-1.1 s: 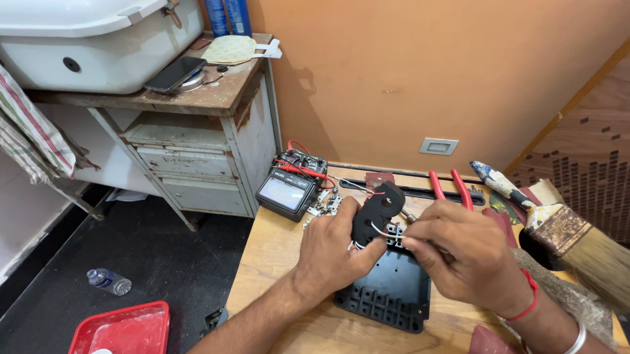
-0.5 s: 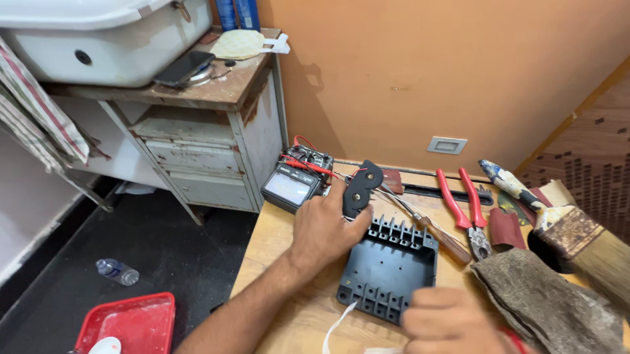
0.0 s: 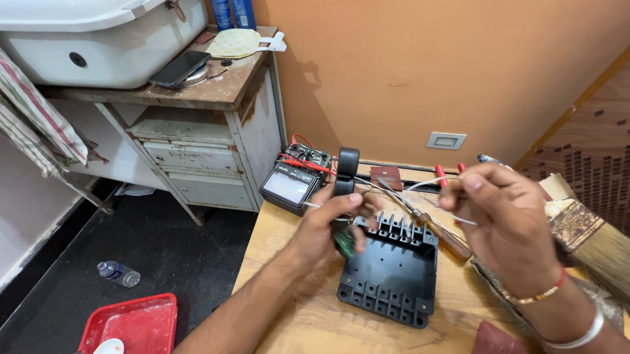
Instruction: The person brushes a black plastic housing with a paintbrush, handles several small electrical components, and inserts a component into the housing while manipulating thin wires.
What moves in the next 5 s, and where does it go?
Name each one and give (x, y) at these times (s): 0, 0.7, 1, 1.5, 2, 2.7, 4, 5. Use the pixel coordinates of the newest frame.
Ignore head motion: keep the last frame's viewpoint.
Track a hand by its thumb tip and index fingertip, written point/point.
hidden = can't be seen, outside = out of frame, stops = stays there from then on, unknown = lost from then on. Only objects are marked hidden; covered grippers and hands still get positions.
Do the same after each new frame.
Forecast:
black three-ring coil component with wires and green circuit board: (345, 184) (334, 180) (337, 182) (339, 185) (330, 181) (334, 182) (390, 209) (415, 196)
thin white wire: (429, 182) (412, 197) (421, 197) (412, 211) (410, 197) (410, 197) hidden hidden
left hand: (355, 197)/(369, 199) (345, 187)/(341, 203) (352, 205)/(348, 199) (356, 205)/(344, 196) (350, 197)/(340, 186) (330, 177)/(347, 194) (345, 183)/(402, 237) (359, 201)/(389, 205)
right hand: (478, 180)/(463, 190) (439, 203)/(453, 213) (481, 195)/(457, 217) (467, 226)/(444, 231) (485, 209)/(470, 197) (441, 215)/(449, 217) (422, 194)/(422, 192) (442, 170)/(434, 174)

